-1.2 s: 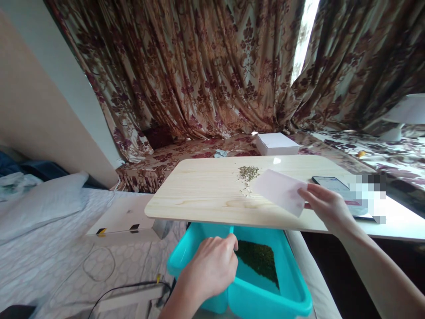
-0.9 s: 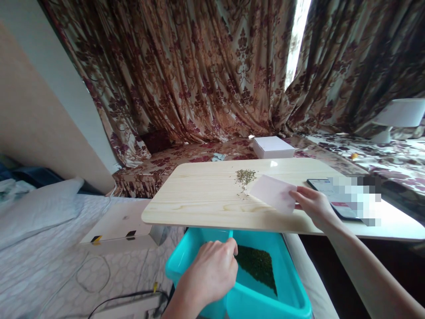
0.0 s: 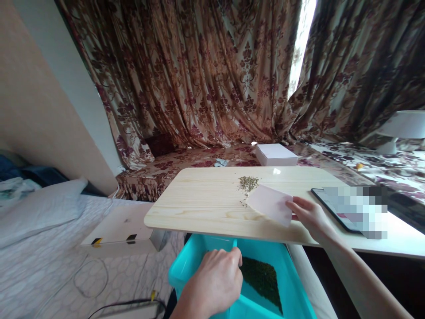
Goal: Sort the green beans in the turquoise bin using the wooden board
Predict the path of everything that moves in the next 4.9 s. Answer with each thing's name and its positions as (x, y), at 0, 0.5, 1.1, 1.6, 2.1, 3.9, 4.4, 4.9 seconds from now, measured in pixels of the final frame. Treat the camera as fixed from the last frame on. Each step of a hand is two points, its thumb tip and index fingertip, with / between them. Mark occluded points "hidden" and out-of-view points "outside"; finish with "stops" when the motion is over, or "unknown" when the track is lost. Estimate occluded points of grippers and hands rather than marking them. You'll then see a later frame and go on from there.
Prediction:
white paper card: (270, 204) (271, 207) (266, 205) (267, 203) (262, 199) (257, 201) (240, 197) (260, 217)
turquoise two-compartment bin: (240, 282) (239, 285) (238, 285) (238, 283) (227, 270) (220, 283) (203, 277) (205, 280)
left hand: (232, 266)/(240, 267) (232, 265)/(239, 267) (232, 265)/(239, 267) (231, 264)/(238, 266) (222, 263)/(231, 264) (215, 260)/(223, 262) (199, 255)/(206, 256) (202, 258)/(210, 259)
right hand: (283, 201)/(281, 201) (285, 203)/(284, 203) (281, 201)/(279, 202) (279, 200)/(278, 200) (273, 196)/(273, 195) (268, 199)/(269, 200) (248, 192)/(251, 196) (276, 217)/(279, 216)

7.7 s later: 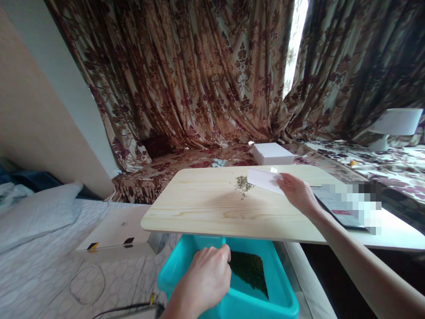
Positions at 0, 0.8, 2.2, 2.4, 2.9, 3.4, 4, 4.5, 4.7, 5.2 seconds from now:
white paper card: (265, 181) (255, 196) (266, 208) (269, 210) (268, 212) (270, 208) (271, 206) (268, 207) (269, 206) (267, 203)
turquoise two-compartment bin: (227, 280) (233, 279) (235, 269) (235, 273) stops
left hand: (220, 261)/(228, 264) (227, 260)/(234, 261) (227, 259)/(235, 262) (228, 259)/(236, 262) (229, 260)/(236, 262) stops
right hand: (275, 178)/(273, 176) (270, 198)/(264, 197) (285, 214)/(276, 211) (290, 216)/(279, 211) (292, 218)/(281, 212) (293, 213)/(285, 209) (291, 209)/(284, 207) (289, 209)/(282, 207) (288, 206)/(282, 205) (286, 204)/(280, 202)

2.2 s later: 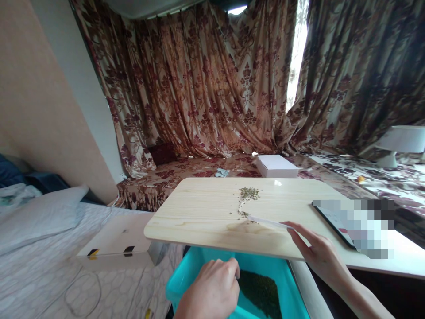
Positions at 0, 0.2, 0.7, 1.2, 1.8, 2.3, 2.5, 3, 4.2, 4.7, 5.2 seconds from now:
white paper card: (269, 222) (273, 225) (272, 227) (273, 223) (274, 221) (272, 222) (272, 221) (270, 217) (264, 227) (248, 217) (235, 229)
turquoise two-compartment bin: (236, 287) (237, 292) (238, 295) (237, 291) (238, 292) (238, 292) (238, 293) (238, 293) (225, 288) (213, 288) (202, 287)
left hand: (229, 275)/(237, 279) (230, 275)/(238, 280) (231, 277)/(238, 280) (232, 276)/(238, 280) (232, 277)/(240, 281) (233, 277)/(240, 281) (233, 277)/(240, 281) (234, 277)/(240, 282) (217, 272)/(226, 276) (207, 270)/(215, 275) (198, 268)/(206, 272)
right hand: (289, 231)/(279, 227) (294, 233)/(283, 226) (296, 235)/(284, 228) (297, 230)/(288, 225) (294, 225)/(288, 223) (292, 225)/(286, 223) (291, 222)/(285, 220) (289, 220)/(284, 218) (285, 235)/(278, 231) (266, 218)/(259, 215) (253, 230)/(246, 230)

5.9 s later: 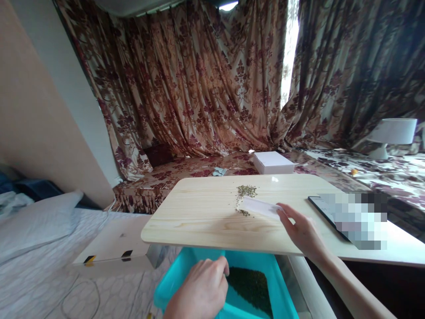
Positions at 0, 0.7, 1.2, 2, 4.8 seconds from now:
white paper card: (260, 208) (257, 212) (271, 214) (269, 218) (260, 211)
turquoise two-compartment bin: (225, 288) (229, 296) (245, 303) (241, 303) hidden
left hand: (218, 273)/(227, 277) (223, 274)/(230, 279) (241, 289)/(247, 292) (234, 303)/(243, 303) unknown
right hand: (279, 210)/(272, 208) (276, 215)/(269, 213) (290, 220)/(285, 216) (286, 222)/(282, 222) (276, 213)/(270, 211)

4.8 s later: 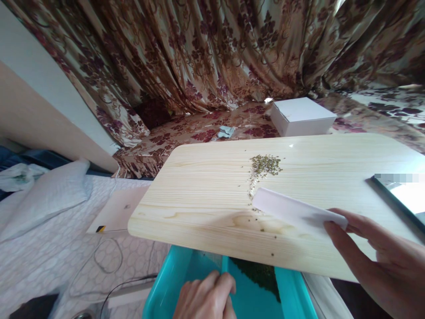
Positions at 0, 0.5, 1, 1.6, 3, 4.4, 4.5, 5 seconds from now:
white paper card: (296, 212) (289, 216) (302, 231) (300, 228) (261, 226) (295, 207) (291, 209) (301, 219)
turquoise two-compartment bin: hidden hidden (229, 289) (229, 300) (216, 305) (250, 318) stops
right hand: (333, 223)/(320, 217) (323, 230)/(311, 219) (341, 248)/(327, 235) (341, 251)/(326, 236) (294, 238)/(279, 229) (331, 220)/(320, 211) (326, 218)/(314, 210) (345, 237)/(327, 224)

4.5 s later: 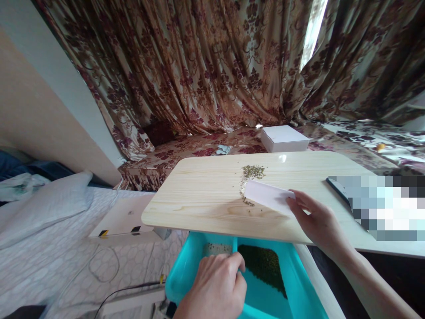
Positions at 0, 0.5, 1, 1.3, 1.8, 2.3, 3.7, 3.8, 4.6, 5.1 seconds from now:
white paper card: (268, 197) (274, 201) (272, 208) (275, 210) (289, 218) (284, 215) (275, 206) (272, 207) (282, 222) (274, 219)
turquoise two-compartment bin: (241, 279) (241, 280) (240, 280) (241, 280) (239, 281) (240, 281) (238, 278) (239, 279) (235, 280) (232, 279)
left hand: (235, 273)/(245, 273) (235, 272)/(245, 273) (233, 271)/(244, 272) (234, 271)/(244, 272) (232, 271)/(243, 272) (233, 270)/(243, 271) (232, 270)/(241, 273) (231, 270)/(242, 273) (228, 270)/(239, 273) (225, 269)/(235, 272)
right hand: (287, 198)/(283, 197) (297, 207)/(291, 204) (295, 213)/(289, 210) (300, 218)/(293, 213) (316, 227)/(309, 220) (309, 224)/(303, 217) (298, 212)/(293, 207) (296, 212)/(290, 208) (308, 232)/(301, 226) (299, 227)/(292, 222)

